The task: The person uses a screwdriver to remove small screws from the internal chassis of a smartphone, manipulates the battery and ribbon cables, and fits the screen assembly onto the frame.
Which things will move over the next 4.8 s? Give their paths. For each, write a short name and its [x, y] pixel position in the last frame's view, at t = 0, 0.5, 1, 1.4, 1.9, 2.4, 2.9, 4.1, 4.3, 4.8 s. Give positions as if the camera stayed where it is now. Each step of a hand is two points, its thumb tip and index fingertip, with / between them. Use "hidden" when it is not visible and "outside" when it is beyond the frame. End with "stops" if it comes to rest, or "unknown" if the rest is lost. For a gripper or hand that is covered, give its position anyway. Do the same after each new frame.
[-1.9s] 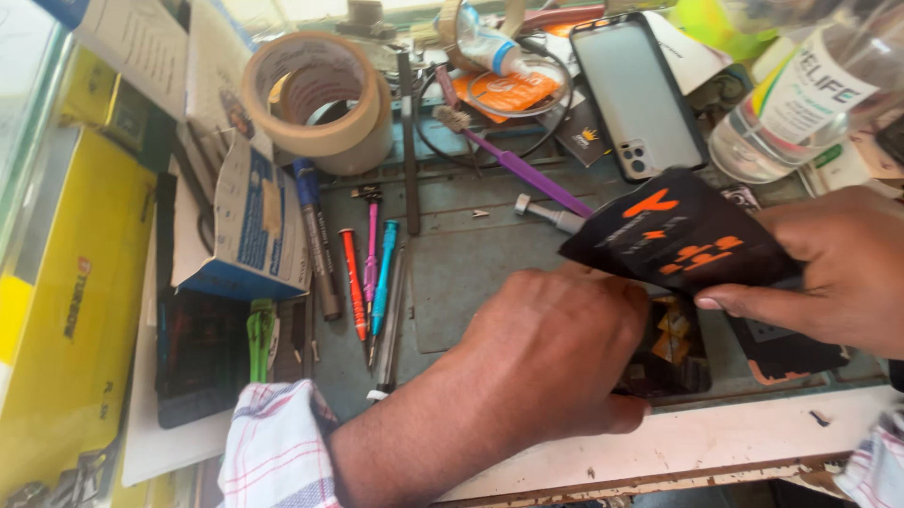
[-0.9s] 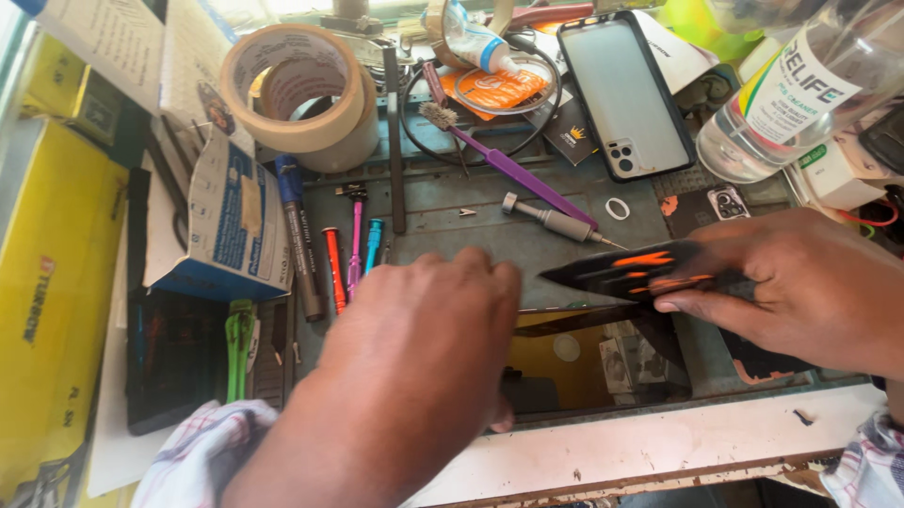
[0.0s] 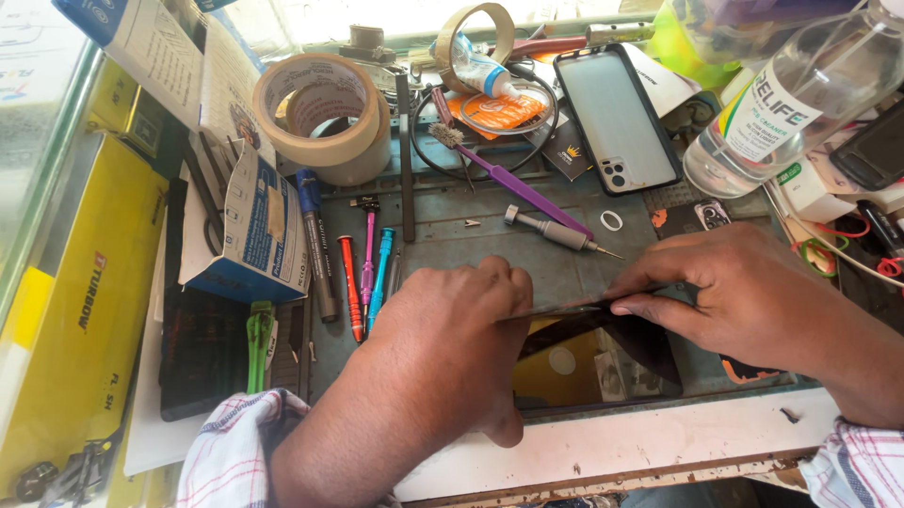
black plastic sheet with orange print: [586, 305] [601, 246] [587, 261] [628, 256] [807, 234] [641, 336] [561, 376] [523, 348] [502, 348] [550, 337]
smartphone with open back: [582, 360] [578, 345] [577, 344] [600, 341] [598, 338] [577, 327] [635, 363] [613, 352] [604, 348] [624, 346]
left hand: [505, 436]/[507, 318] [491, 382]/[483, 298] [499, 390]/[499, 305] [568, 403]/[579, 293] [553, 394]/[550, 295] [551, 390]/[552, 301] [555, 318]/[560, 294] [548, 356]/[517, 310] [552, 368]/[520, 313] [545, 334]/[538, 292]
right hand: [617, 315]/[617, 292] [638, 305]/[654, 291] [629, 303]/[640, 281] [641, 293]/[622, 262] [686, 316]/[679, 298] [711, 323]/[647, 285] [644, 322]/[606, 293] [621, 314]/[579, 284] [587, 306]/[562, 282] [608, 291]/[560, 266]

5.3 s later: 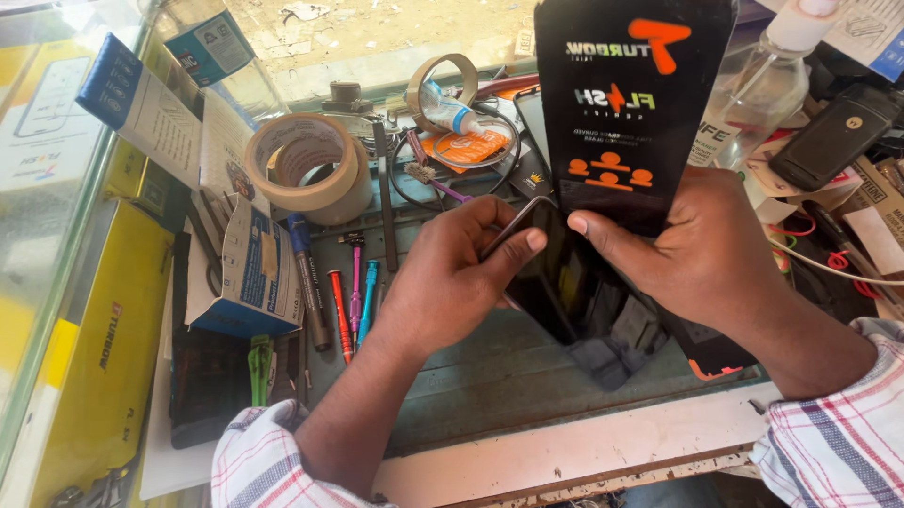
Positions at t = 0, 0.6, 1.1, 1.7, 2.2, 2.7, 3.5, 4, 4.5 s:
black plastic sheet with orange print: [626, 110] [542, 159] [551, 129] [560, 137] [580, 82] [549, 93] stops
smartphone with open back: [582, 292] [577, 296] [576, 301] [559, 310] [558, 309] [551, 277] [551, 286] [543, 236] [593, 192]
left hand: [540, 236]/[529, 246] [543, 241]/[521, 234] [549, 241]/[534, 246] [525, 252]/[512, 259] [524, 249]/[512, 258] [500, 216]/[502, 224] [499, 210]/[501, 220] [470, 174]/[489, 166] [565, 239]/[514, 101]
right hand: [580, 226]/[581, 203] [569, 213]/[571, 198] [567, 215]/[569, 195] [633, 155]/[651, 129] [644, 145]/[650, 89] [578, 313]/[549, 270] [592, 345]/[551, 294] [578, 303]/[518, 264] [569, 273]/[547, 227]

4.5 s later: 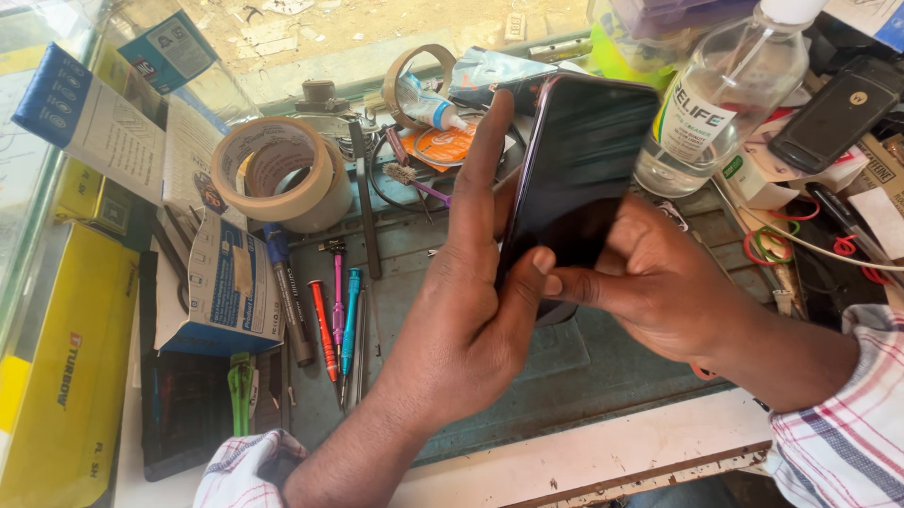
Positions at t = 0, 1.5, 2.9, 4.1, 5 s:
smartphone with open back: [572, 198] [542, 239] [550, 241] [557, 250] [534, 344]
left hand: [542, 253]/[480, 106] [562, 309]/[512, 178] [556, 300]/[527, 194] [413, 204]/[479, 170] [464, 318]/[467, 304]
right hand: [553, 282]/[529, 233] [597, 306]/[565, 178] [614, 315]/[585, 218] [611, 319]/[567, 232] [584, 391]/[559, 329]

